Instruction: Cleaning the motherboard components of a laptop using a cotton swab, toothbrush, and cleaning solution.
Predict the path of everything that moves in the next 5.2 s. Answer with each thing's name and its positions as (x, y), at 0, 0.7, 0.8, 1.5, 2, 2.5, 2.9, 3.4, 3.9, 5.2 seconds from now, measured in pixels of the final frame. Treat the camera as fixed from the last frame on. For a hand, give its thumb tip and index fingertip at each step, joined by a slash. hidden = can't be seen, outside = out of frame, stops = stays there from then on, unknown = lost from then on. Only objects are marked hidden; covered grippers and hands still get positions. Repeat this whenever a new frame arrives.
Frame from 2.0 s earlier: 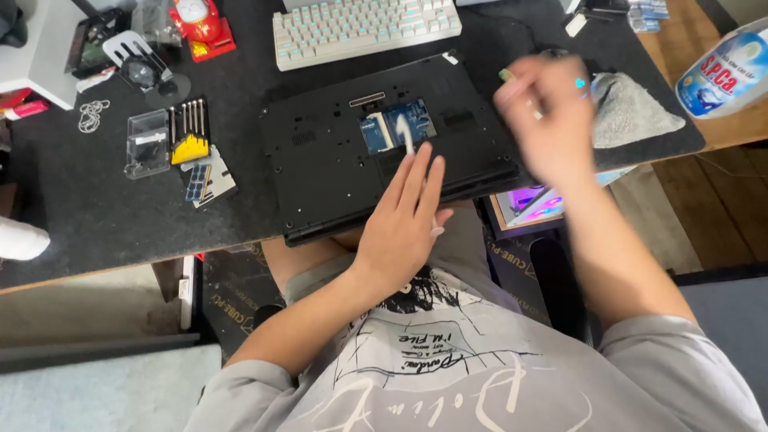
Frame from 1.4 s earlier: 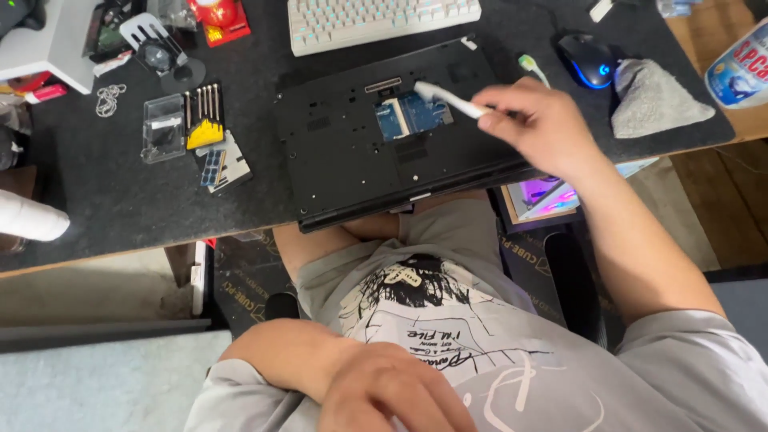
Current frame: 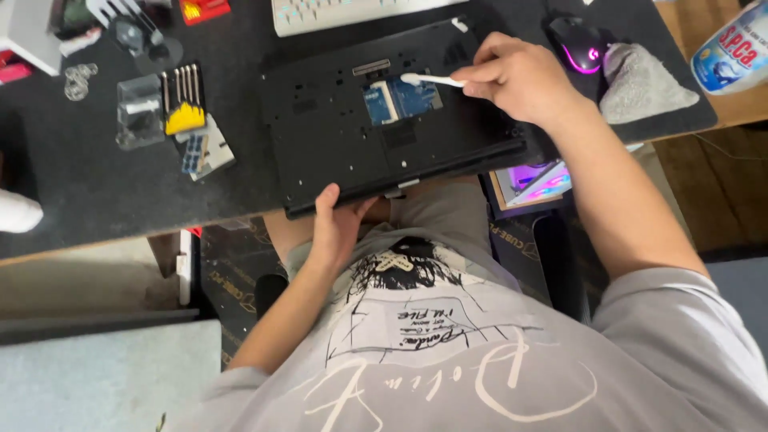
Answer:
white and pink toothbrush: (460, 83) (460, 97) (450, 116) (410, 124) (405, 140) (391, 129) (516, 60) (489, 68) stops
grey cleaning cloth: (641, 86) (641, 86) (641, 86) (641, 86) (641, 86) (641, 86) (641, 86) (627, 64) (395, 115) (422, 86)
black laptop: (394, 116) (386, 112) (385, 113) (389, 115) (390, 110) (390, 110) (394, 111) (377, 126) (370, 125) (372, 122)
left hand: (335, 186)/(347, 163) (339, 197)/(354, 178) (340, 196)/(359, 178) (338, 198)/(344, 182) (355, 268)/(364, 234) (385, 226)/(384, 190) (361, 202)/(360, 141) (323, 209)/(332, 157) (333, 209)/(322, 150) (351, 212)/(331, 155)
right hand: (471, 86)/(456, 74) (471, 105)/(463, 95) (467, 115)/(456, 107) (422, 145)/(412, 131) (415, 145)/(407, 140) (405, 149)/(401, 142) (522, 79)/(519, 62) (626, 73)/(649, 37) (392, 131)/(380, 127) (434, 114)/(414, 110)

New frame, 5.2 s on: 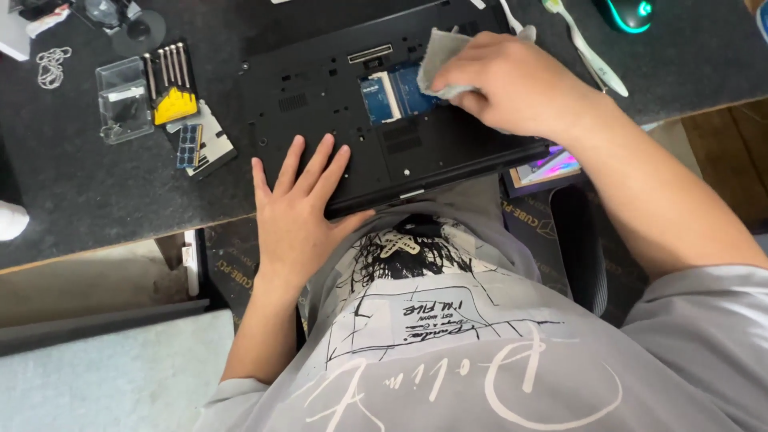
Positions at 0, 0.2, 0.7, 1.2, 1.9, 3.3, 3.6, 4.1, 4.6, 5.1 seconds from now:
grey cleaning cloth: (446, 62) (441, 58) (468, 74) (397, 116) (419, 93) (419, 80) (421, 54) (436, 68) (428, 51) (461, 67)
black RGB computer mouse: (625, 12) (625, 12) (625, 12) (625, 12) (625, 12) outside outside stops
left hand: (369, 210)/(345, 148) (370, 211)/(346, 148) (371, 209)/(345, 148) (375, 210)/(348, 151) (457, 185)/(444, 116) (380, 120)/(411, 93) (394, 90)/(419, 55) (417, 102)/(434, 79) (404, 74)/(414, 56) (448, 115)/(462, 91)
right hand: (458, 95)/(436, 91) (461, 94)/(435, 78) (412, 87)/(413, 79) (392, 116)/(377, 119) unknown

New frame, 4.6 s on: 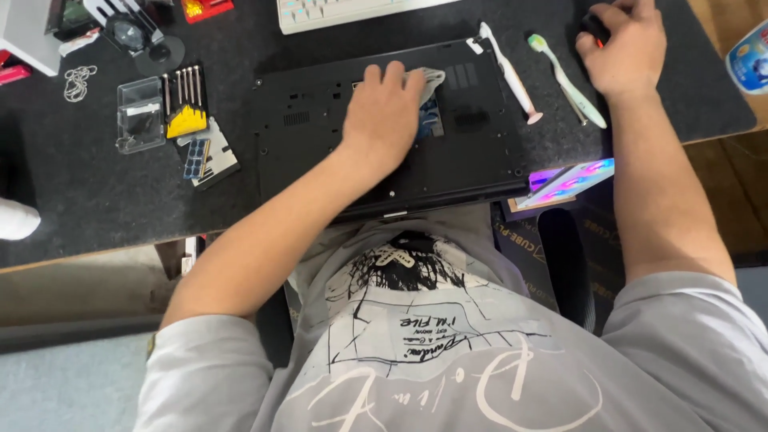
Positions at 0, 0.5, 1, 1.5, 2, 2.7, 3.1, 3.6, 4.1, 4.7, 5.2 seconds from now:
grey cleaning cloth: (425, 84) (454, 99) (510, 231) (435, 227) (455, 106) (683, 44) stops
black RGB computer mouse: (599, 28) (601, 31) (603, 33) (614, 38) (614, 38) (614, 38) (614, 38) (614, 38) (614, 38) (604, 34) (601, 35)
left hand: (403, 104)/(413, 87) (442, 142)/(456, 121) (480, 256)/(496, 254) (411, 255)/(419, 246) (427, 243)/(424, 161) (351, 214)/(348, 181) (361, 232)/(351, 167) (347, 244)/(338, 161) (357, 239)/(334, 165) (359, 240)/(333, 167) (332, 235)/(331, 174)
right hand: (584, 35)/(591, 7) (585, 35)/(592, 9) (583, 34)/(593, 10) (589, 19)/outside (473, 136)/(465, 89) (532, 89)/(546, 59) (528, 89)/(530, 77) (511, 98)/(515, 77) (562, 51)/(576, 24) (584, 36)/(597, 8) (577, 40)/(597, 8)

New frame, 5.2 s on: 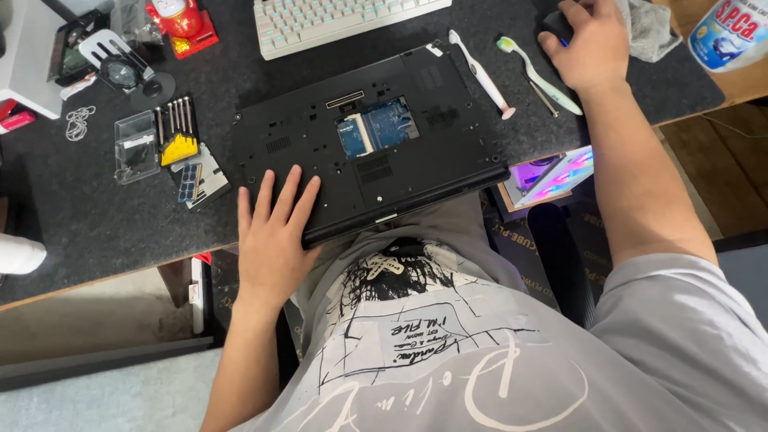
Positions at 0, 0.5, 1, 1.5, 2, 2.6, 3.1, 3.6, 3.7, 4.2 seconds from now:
right hand: (546, 35)/(561, 3) (541, 36)/(553, 7) (541, 36)/(548, 9) (543, 35)/(548, 13) (540, 36)/outside (539, 37)/(549, 6) (533, 39)/(543, 14) (539, 38)/(546, 10) (543, 39)/(546, 12) (541, 42)/(542, 20)

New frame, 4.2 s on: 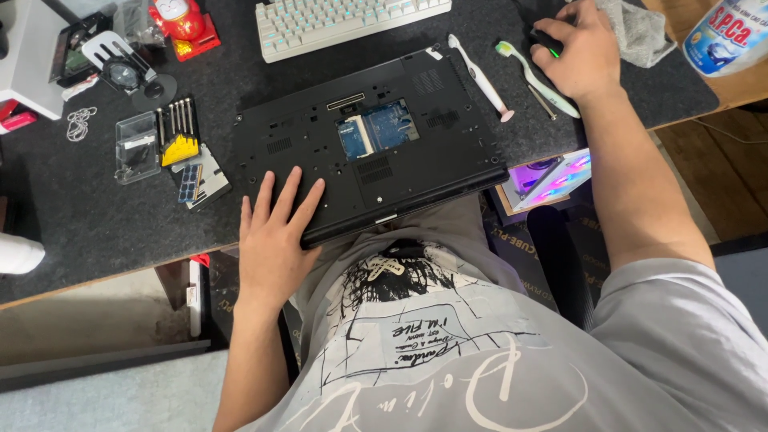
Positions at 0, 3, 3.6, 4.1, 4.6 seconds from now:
black RGB computer mouse: (551, 41) hidden hidden (570, 63) (570, 63)
left hand: (318, 242)/(320, 184) (316, 249)/(319, 220) (315, 248)/(319, 220) (323, 246)/(316, 208) (326, 250)/(312, 204)

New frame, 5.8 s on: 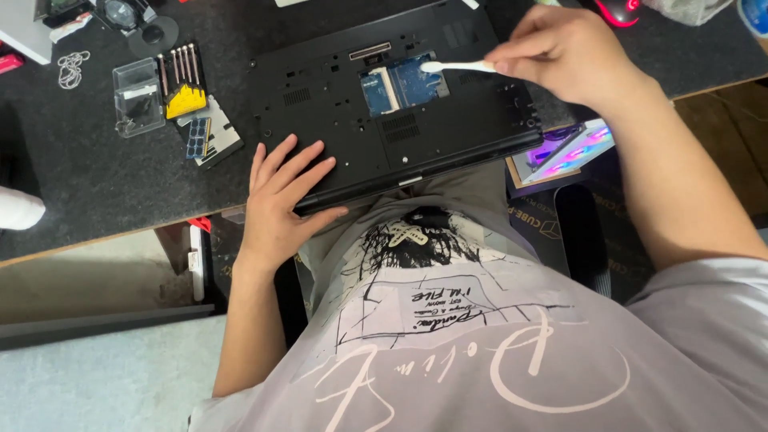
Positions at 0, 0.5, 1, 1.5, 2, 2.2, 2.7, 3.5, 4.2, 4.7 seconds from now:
white and pink toothbrush: (484, 66) (479, 83) (461, 88) (472, 101) (442, 119) (428, 99) (450, 82) (442, 72) (558, 34) (518, 34)
left hand: (344, 207)/(332, 162) (344, 203)/(330, 162) (345, 203)/(331, 161) (344, 203)/(329, 164) (364, 210)/(355, 179) (376, 210)/(373, 189) (336, 218)/(336, 189) (329, 203)/(328, 184) (315, 205)/(329, 201) (420, 365)/(446, 370)
right hand: (496, 69)/(488, 55) (494, 83)/(483, 72) (475, 90)/(461, 83) (484, 103)/(475, 94) (460, 133)/(460, 134) (437, 112)/(447, 107) (458, 83)/(448, 79) (461, 79)/(450, 77) (553, 56)/(551, 38) unknown

